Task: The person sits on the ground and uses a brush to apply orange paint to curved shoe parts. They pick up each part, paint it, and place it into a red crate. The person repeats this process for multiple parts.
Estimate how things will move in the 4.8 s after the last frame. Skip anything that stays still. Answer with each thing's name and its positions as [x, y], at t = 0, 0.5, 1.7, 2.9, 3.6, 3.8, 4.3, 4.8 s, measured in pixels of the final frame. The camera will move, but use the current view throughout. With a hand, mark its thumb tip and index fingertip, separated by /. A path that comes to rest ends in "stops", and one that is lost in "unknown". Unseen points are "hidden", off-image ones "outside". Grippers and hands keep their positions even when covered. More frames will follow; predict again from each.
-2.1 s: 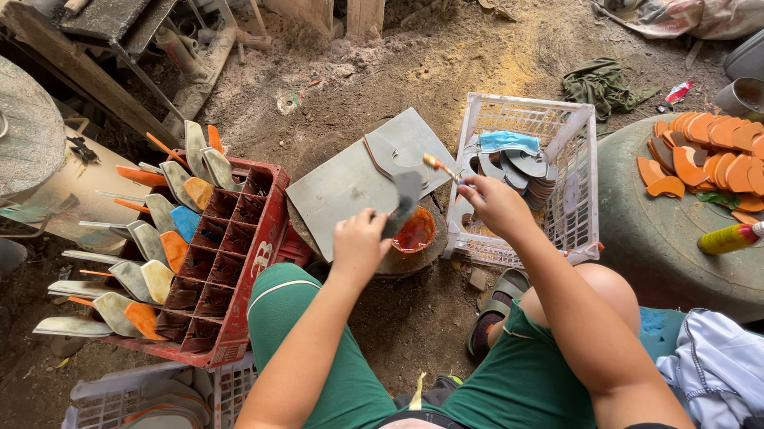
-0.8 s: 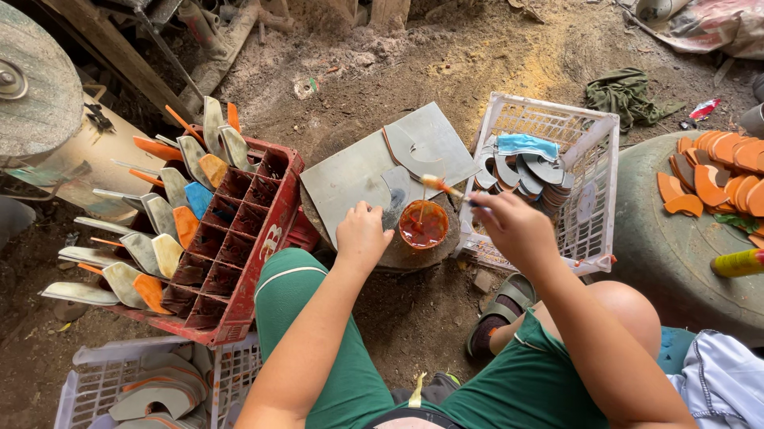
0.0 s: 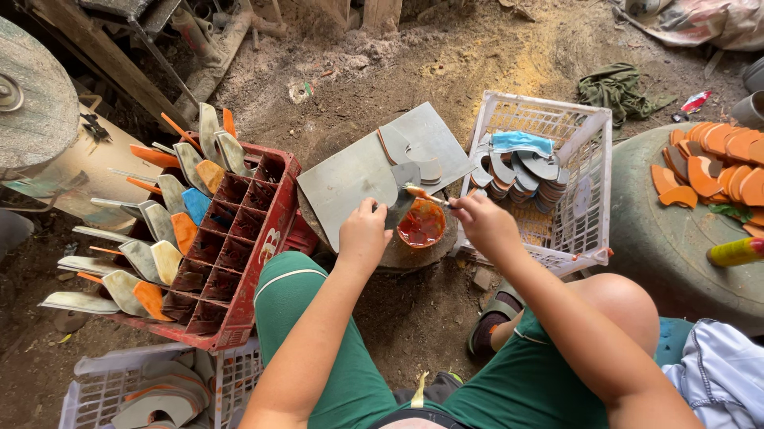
small paint brush: [434, 200] [417, 220] [440, 196] [446, 209] [454, 192] [462, 182] [460, 176] [425, 216]
curved gray shoe part: [403, 193] [402, 194] [410, 210] [385, 189] [388, 212] [379, 211] [379, 211] [395, 219]
left hand: [388, 234]/[385, 210] [386, 234]/[381, 212] [384, 245]/[386, 221] [390, 226]/[381, 203] [373, 226]/[395, 215] [364, 221]/[388, 216] [369, 225]/[391, 215] [376, 225]/[403, 221]
right hand: [445, 219]/[445, 215] [442, 222]/[441, 219] [455, 209]/[456, 200] [455, 217]/[455, 212] [470, 209]/[473, 200] [475, 203]/[476, 189] [480, 194]/[468, 193] [442, 226]/[440, 214]

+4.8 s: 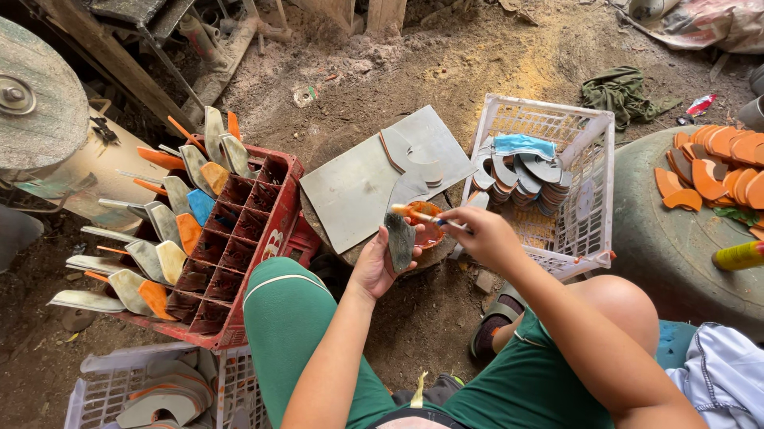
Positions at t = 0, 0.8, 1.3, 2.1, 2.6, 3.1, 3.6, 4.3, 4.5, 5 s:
small paint brush: [427, 218] [430, 207] [426, 205] [456, 185] [435, 203] [442, 198] [449, 196] [457, 187] [426, 219] [453, 190]
left hand: [379, 227]/[406, 223] [393, 228]/[414, 225] [389, 227]/[407, 221] [379, 224]/[398, 221] [394, 231]/[412, 224] [391, 235]/[412, 227] [380, 230]/[399, 223] stops
right hand: [444, 229]/[442, 217] [444, 222]/[443, 214] [437, 220]/[439, 214] [473, 205]/[468, 198] [441, 220]/[443, 215] [452, 216]/[454, 212] [460, 218]/[457, 209] [463, 205]/[464, 197] [447, 224]/[444, 216] [460, 206]/[459, 198]

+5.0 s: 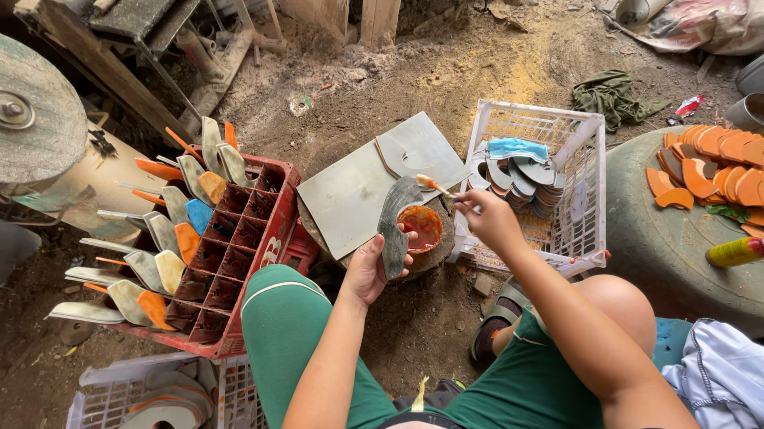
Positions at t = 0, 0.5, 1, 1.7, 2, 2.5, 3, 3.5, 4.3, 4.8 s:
small paint brush: [448, 193] [449, 196] [442, 208] [415, 225] [429, 223] [417, 235] [419, 237] [419, 253] [421, 231] [423, 263]
curved gray shoe part: [390, 224] [357, 218] [364, 227] [392, 234] [372, 226] [373, 222] [377, 225] [374, 226] [387, 230] [376, 224]
left hand: [376, 236]/[399, 229] [343, 226]/[366, 218] [346, 237]/[374, 227] [374, 241]/[401, 239] [359, 236]/[386, 226] [359, 236]/[385, 226] [362, 241]/[392, 231] [359, 243]/[388, 231] [370, 242]/[400, 236] [365, 240]/[389, 234]
right hand: [454, 209]/[454, 201] [471, 215]/[465, 203] [457, 223]/[454, 209] [436, 231]/[433, 224] [449, 232]/[444, 220] [442, 239]/[434, 230] [446, 241]/[440, 236] [443, 249]/[437, 244] [445, 235]/[438, 228] [448, 259]/[438, 255]

